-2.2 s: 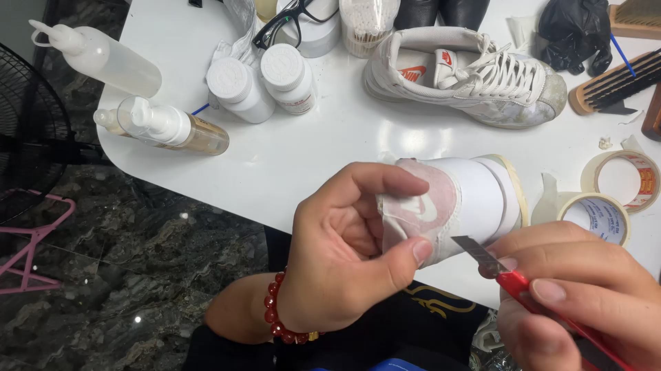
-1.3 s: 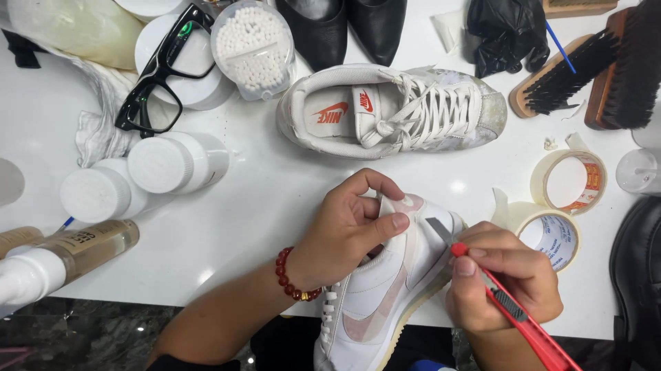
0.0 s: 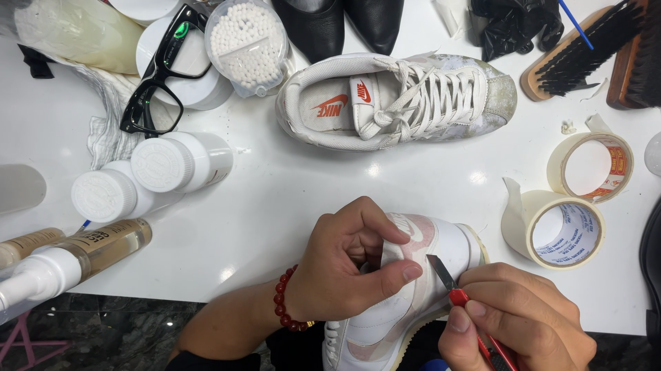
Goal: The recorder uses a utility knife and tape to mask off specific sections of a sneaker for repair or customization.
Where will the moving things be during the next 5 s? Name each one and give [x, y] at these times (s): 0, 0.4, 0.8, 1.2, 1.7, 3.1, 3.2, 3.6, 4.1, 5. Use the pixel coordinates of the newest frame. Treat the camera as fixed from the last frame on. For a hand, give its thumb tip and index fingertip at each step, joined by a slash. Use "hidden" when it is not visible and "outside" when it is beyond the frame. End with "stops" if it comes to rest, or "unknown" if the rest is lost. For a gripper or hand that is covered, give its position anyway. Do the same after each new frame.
white sneaker with pink swoosh and masking tape: [408, 294] [405, 296] [405, 295] [405, 294] [403, 294] [402, 294] [401, 294] [394, 287] [380, 275] [371, 278]
red utility knife: [473, 317] [472, 317] [471, 316] [471, 315] [469, 314] [458, 317] [460, 317] [505, 304] [522, 222] [495, 219]
left hand: [409, 271]/[397, 240] [407, 271]/[396, 241] [407, 270]/[396, 240] [408, 272]/[396, 240] [407, 272]/[395, 241] [405, 273]/[394, 243] [405, 276]/[394, 243] [397, 259]/[390, 230] [389, 218]/[386, 195] [381, 256]/[396, 171]
right hand: [446, 293]/[482, 305] [445, 293]/[485, 306] [448, 291]/[484, 299] [447, 289]/[483, 299] [445, 290]/[482, 297] [438, 299]/[468, 303] [440, 295]/[472, 301] [480, 292]/[518, 287] [500, 232]/[498, 215] [472, 230]/[472, 215]

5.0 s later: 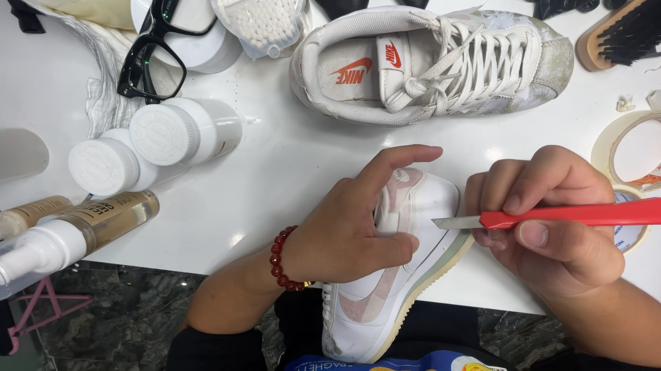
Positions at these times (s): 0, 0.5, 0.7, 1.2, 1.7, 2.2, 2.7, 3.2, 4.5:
white sneaker with pink swoosh and masking tape: [398, 270] [401, 271] [405, 261] [404, 270] [416, 277] [403, 258] [410, 257] [412, 264] [416, 265]
red utility knife: [553, 216] [546, 212] [544, 224] [542, 233] [547, 242] [510, 300] [490, 303] [492, 315] [490, 317]
left hand: [409, 247]/[434, 153] [409, 270]/[447, 161] [409, 279]/[450, 165] [418, 253]/[442, 170] [426, 308]/[444, 221] [387, 249]/[389, 206] [411, 282]/[400, 227] [388, 273]/[404, 243] [396, 278]/[403, 251]
right hand: [522, 227]/[523, 209] [512, 233]/[510, 217] [508, 248]/[499, 236] [527, 245]/[523, 233] [524, 250]/[525, 246] [512, 318]/[516, 278] [472, 290]/[505, 276] [480, 295]/[509, 286] [483, 308]/[495, 292]

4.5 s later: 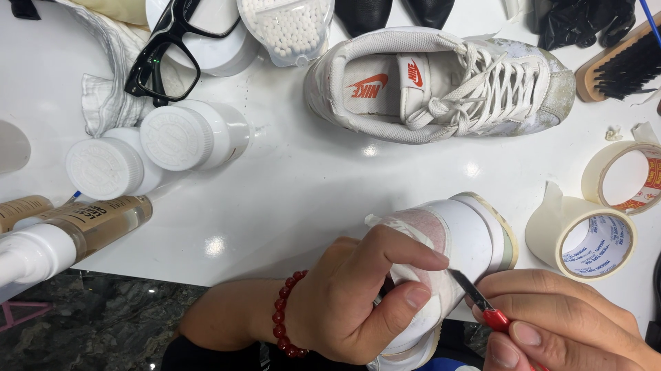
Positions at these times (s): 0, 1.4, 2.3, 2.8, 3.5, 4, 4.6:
red utility knife: [504, 330] [501, 328] [501, 329] [501, 329] [498, 329] [495, 328] [491, 328]
left hand: [417, 291]/[423, 262] [418, 289]/[423, 262] [418, 285]/[423, 260] [417, 285]/[421, 260] [416, 285]/[425, 255] [412, 282]/[418, 260] [408, 277]/[418, 250]
right hand: [496, 320]/[509, 305] [494, 310]/[515, 302] [496, 310]/[507, 303] [499, 309]/[501, 302] [496, 312]/[493, 299] stops

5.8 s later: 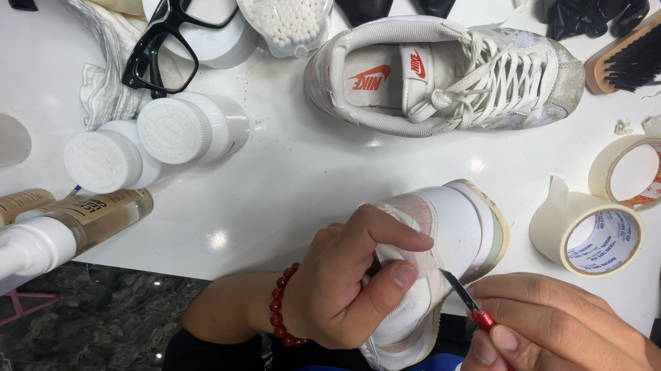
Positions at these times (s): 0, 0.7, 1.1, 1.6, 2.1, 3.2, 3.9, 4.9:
red utility knife: [487, 328] [482, 328] [480, 327] [476, 329] [477, 328] [471, 324] stops
left hand: [404, 268]/[409, 246] [396, 260]/[407, 238] [394, 257]/[405, 236] [388, 252]/[400, 233] [408, 279]/[390, 233] [403, 281]/[390, 237] stops
right hand: [480, 307]/[493, 298] [471, 321]/[487, 317] [474, 320]/[486, 306] [478, 320]/[482, 305] [479, 321]/[478, 305] [473, 322]/[475, 305] [468, 320]/[473, 304] [474, 324]/[471, 308]

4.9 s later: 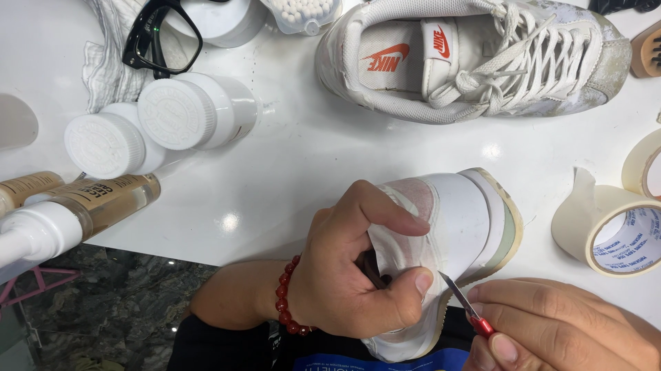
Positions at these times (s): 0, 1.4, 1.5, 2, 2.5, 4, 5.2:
white sneaker with pink swoosh and masking tape: [435, 258] [434, 253] [435, 253] [434, 252] [435, 249] [431, 244] [427, 233]
red utility knife: [485, 330] [487, 327] [487, 327] [483, 326] [484, 325] [474, 328] [471, 305]
left hand: [415, 276]/[404, 232] [414, 271]/[401, 228] [414, 272]/[403, 228] [413, 270]/[401, 228] [412, 267]/[398, 225] [406, 262]/[395, 220] [401, 241]/[400, 173]
right hand: [490, 326]/[488, 308] [490, 324]/[488, 306] [490, 326]/[488, 304] [486, 323]/[487, 305] [485, 318]/[489, 301] [475, 321]/[483, 309] [462, 297]/[479, 301]

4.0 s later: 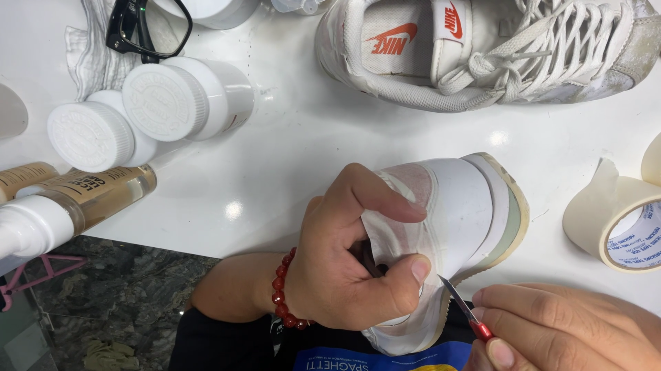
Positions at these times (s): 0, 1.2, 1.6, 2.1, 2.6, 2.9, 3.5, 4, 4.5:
white sneaker with pink swoosh and masking tape: [439, 245] [435, 234] [432, 228] [432, 224] [430, 222] [431, 223] [431, 222] [428, 224] [425, 247]
red utility knife: [483, 333] [481, 311] [477, 300] [478, 292] [471, 297] [470, 298] [471, 299] [513, 312] [583, 325]
left hand: [412, 264]/[401, 219] [408, 242]/[408, 169] [407, 246]/[407, 166] [412, 236]/[410, 147] [408, 233]/[404, 145] [408, 233]/[401, 148] [408, 231]/[396, 159] [416, 243]/[415, 125] [415, 218]/[425, 114]
right hand: [485, 326]/[494, 314] [471, 302]/[490, 306] [456, 305]/[487, 301] [462, 288]/[485, 290] [445, 307]/[482, 298] [448, 302]/[478, 300] [448, 307]/[484, 304] [489, 299]/[530, 300] [524, 276]/[562, 259]

